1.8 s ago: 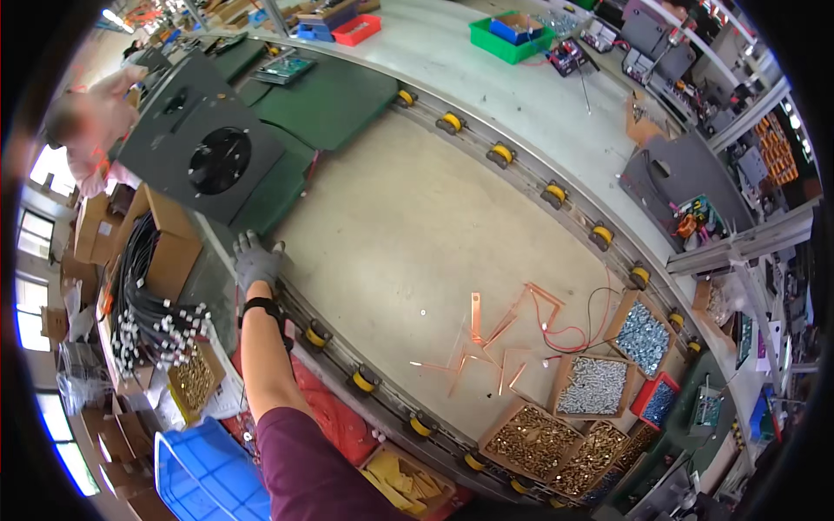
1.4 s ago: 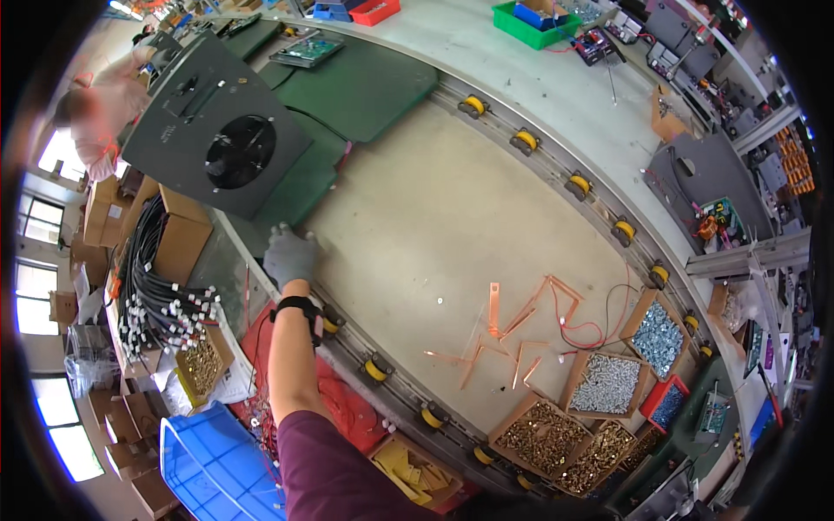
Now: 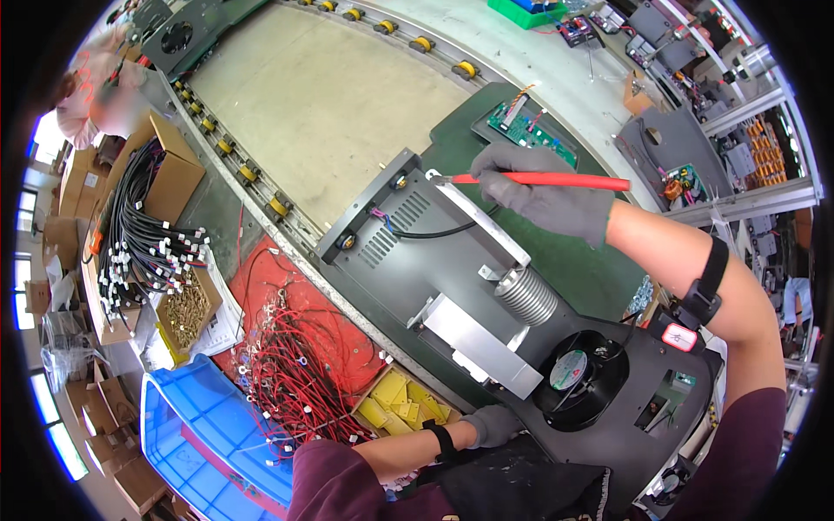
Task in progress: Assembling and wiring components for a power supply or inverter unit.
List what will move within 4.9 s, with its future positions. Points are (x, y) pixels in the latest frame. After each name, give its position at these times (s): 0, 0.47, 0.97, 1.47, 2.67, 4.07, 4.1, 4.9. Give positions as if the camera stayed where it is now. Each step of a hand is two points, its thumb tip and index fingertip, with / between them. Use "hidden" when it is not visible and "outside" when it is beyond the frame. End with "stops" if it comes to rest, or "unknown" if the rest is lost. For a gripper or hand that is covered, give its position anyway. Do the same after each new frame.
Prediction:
dark gray metal chassis with fan: (521, 332) (509, 331) (533, 316) (607, 325) hidden (576, 354) stops
dark gray metal chassis with fan: hidden (649, 460) (649, 460) (649, 460) (649, 460) (649, 460) (649, 460) (624, 436)
green conveyor pallet: (534, 247) (521, 237) (544, 226) (551, 242) hidden (576, 236) stops
green conveyor pallet: hidden (663, 394) (663, 394) (663, 394) (663, 394) (663, 394) (663, 394) (651, 374)
long red-handled brush: (537, 178) hidden (729, 471) outside outside hidden hidden hidden
bent copper busbar: hidden hidden hidden hidden hidden (646, 450) (646, 432) (586, 409)
left hand: (517, 435)/(523, 427) (503, 425)/(497, 419) (576, 315)/(561, 287) (554, 190)/(555, 190) (642, 426)/(633, 412) (639, 455)/(639, 452) (639, 439)/(638, 437) (591, 406)/(581, 409)

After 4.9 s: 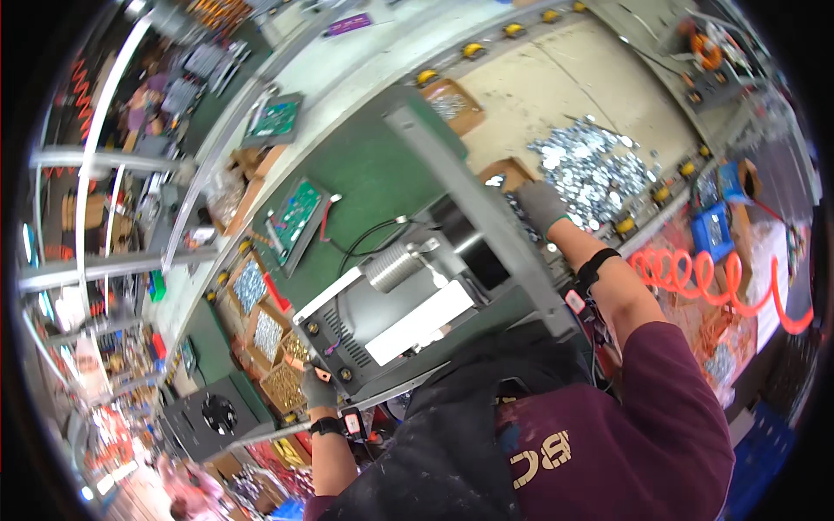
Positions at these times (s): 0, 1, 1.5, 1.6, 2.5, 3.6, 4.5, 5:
dark gray metal chassis with fan: (424, 280) (392, 306) (337, 335) stops
green conveyor pallet: (371, 208) (369, 233) (362, 242) stops
bent copper busbar: (308, 367) (289, 337) (299, 327) (302, 322) (309, 294) (310, 291) (351, 283) (334, 278)
left hand: (307, 363)/(318, 364) (298, 338)/(305, 341) (307, 333)/(306, 326) (307, 328)/(305, 319) (317, 319)/(310, 310) (315, 316)/(311, 308) (330, 315)/(328, 298) (337, 306)/(339, 302)
right hand: (527, 202)/(521, 197) (546, 307)/(550, 296) (376, 358)/(369, 349) (369, 350)/(365, 341) (328, 318)/(328, 315) (321, 306)/(332, 303) (349, 297)/(354, 301) (352, 310)/(358, 302)

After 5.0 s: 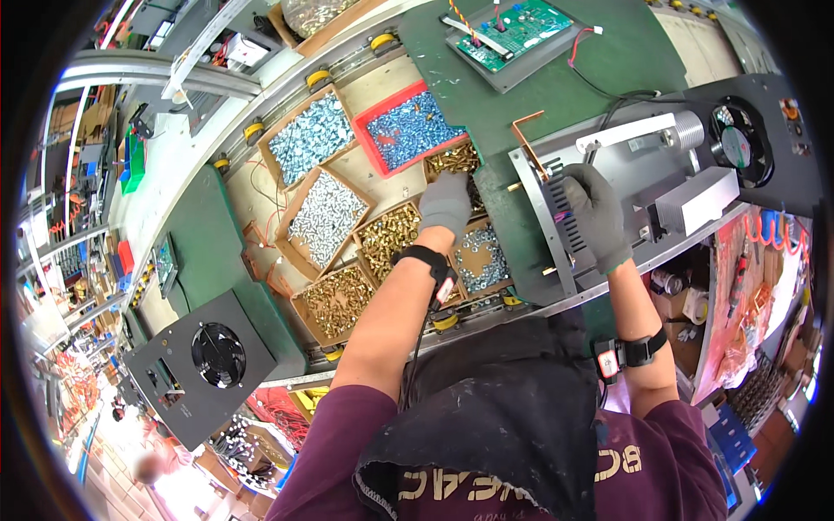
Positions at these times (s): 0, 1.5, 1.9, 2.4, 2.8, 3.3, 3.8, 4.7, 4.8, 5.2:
bent copper busbar: (521, 133) (526, 122) (540, 117) (586, 147) (588, 163) (584, 170) (582, 178) (580, 146) (577, 145) (553, 148)
brass bolt: hidden (483, 213) (535, 210) (601, 206) (566, 194) hidden hidden (539, 144) stops
left hand: (464, 184)/(461, 180) (455, 156)/(451, 149) (522, 120)/(518, 125) (562, 177)/(542, 176) (576, 208)/(550, 194) (585, 215)/(555, 198) (569, 200)/(547, 184) (543, 146)/(531, 143) (537, 144)/(521, 141) (538, 150)/(524, 149)
right hand: (569, 180)/(567, 172) (505, 200)/(498, 175) (624, 197)/(620, 187) (630, 200)/(631, 188) (593, 189)/(598, 180) (587, 189)/(587, 173) (588, 192)/(585, 177) (594, 126)/(592, 152) (592, 126)/(592, 153) (608, 173)/(597, 179)

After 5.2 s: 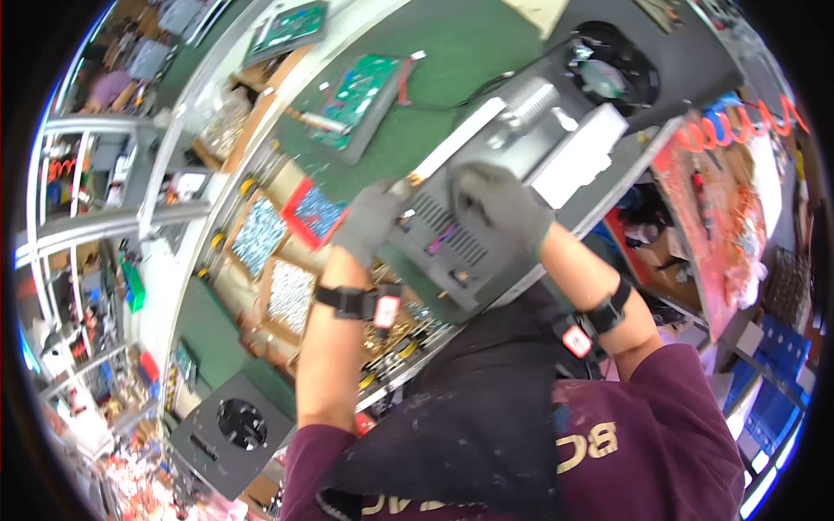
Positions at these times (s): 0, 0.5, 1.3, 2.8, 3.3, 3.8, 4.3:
red pneumatic impact wrench: (696, 194) (699, 194) (548, 68) (411, 108) (442, 81) (428, 96) (419, 120)
brass bolt: hidden hidden (423, 171) (438, 157) (447, 152) (440, 157) (432, 161)
left hand: (405, 188)/(403, 188) (390, 192)/(384, 192) (391, 183)/(394, 182) (425, 286)/(419, 285) (462, 221)/(458, 214) (439, 176)/(430, 169) (439, 188)/(429, 179)
right hand: (455, 182)/(455, 190) (694, 203)/(709, 195) (525, 77)/(485, 43) (393, 149)/(367, 133) (424, 117)/(397, 97) (418, 140)/(390, 138) (406, 173)/(390, 158)

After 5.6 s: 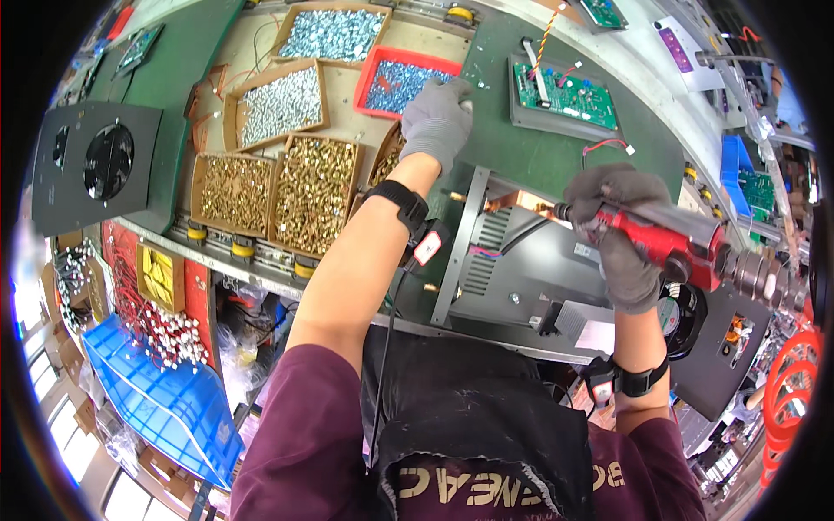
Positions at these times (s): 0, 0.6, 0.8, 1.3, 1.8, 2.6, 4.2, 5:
red pneumatic impact wrench: (658, 241) (671, 214) (666, 215) (661, 237) (658, 247) (663, 240) (665, 259) (724, 306)
left hand: (467, 103)/(464, 91) (457, 101)/(457, 101) (423, 143)/(439, 136) (528, 211)/(538, 203) (525, 227)/(539, 212) (382, 248)/(386, 241) (531, 244)/(546, 235) (486, 275)/(491, 270)
right hand: (596, 227)/(613, 185) (603, 213)/(616, 172) (607, 210)/(618, 177) (595, 226)/(610, 179) (583, 233)/(603, 211) (602, 240)/(619, 206) (598, 244)/(621, 226) (663, 296)/(688, 244)

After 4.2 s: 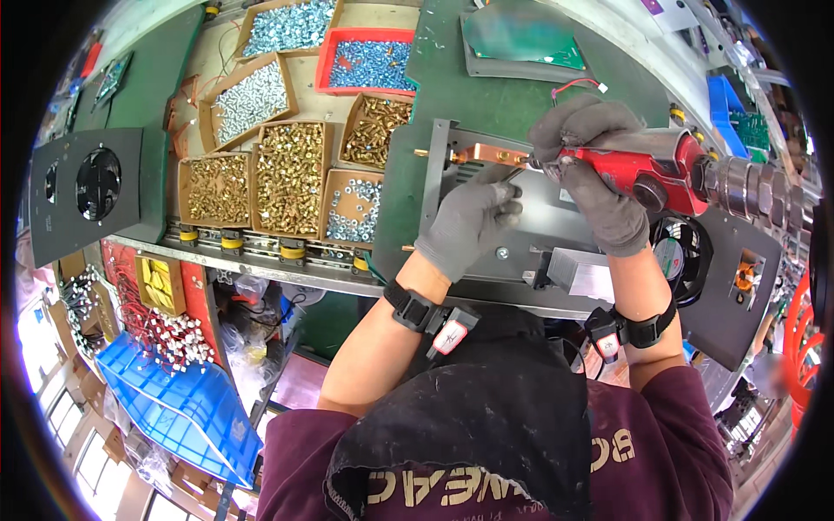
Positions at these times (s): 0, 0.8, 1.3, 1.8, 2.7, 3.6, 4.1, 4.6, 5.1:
dark gray metal chassis with fan: (571, 232) (571, 232) (571, 232) (571, 232) (577, 256) (570, 260) (573, 251) (567, 231) (573, 246)
red pneumatic impact wrench: (639, 169) (721, 219) (600, 368) hidden hidden hidden hidden hidden hidden
silver pneumatic driver with long socket shaft: hidden hidden hidden hidden (729, 98) (607, 171) (595, 166) hidden hidden
left hand: (502, 188)/(518, 178) (461, 227)/(468, 223) (439, 195)/(443, 193) (411, 152)/(389, 111) (490, 182)/(447, 124) (478, 173)/(443, 131) (472, 165)/(445, 123) (461, 175)/(449, 122) (475, 173)/(450, 126)
right hand: (558, 165)/(578, 139) (638, 203)/(656, 143) (592, 372)/(611, 369) (701, 292)/(718, 261) (763, 106)/(756, 93) (626, 151)/(618, 150) (617, 147)/(610, 147) unknown

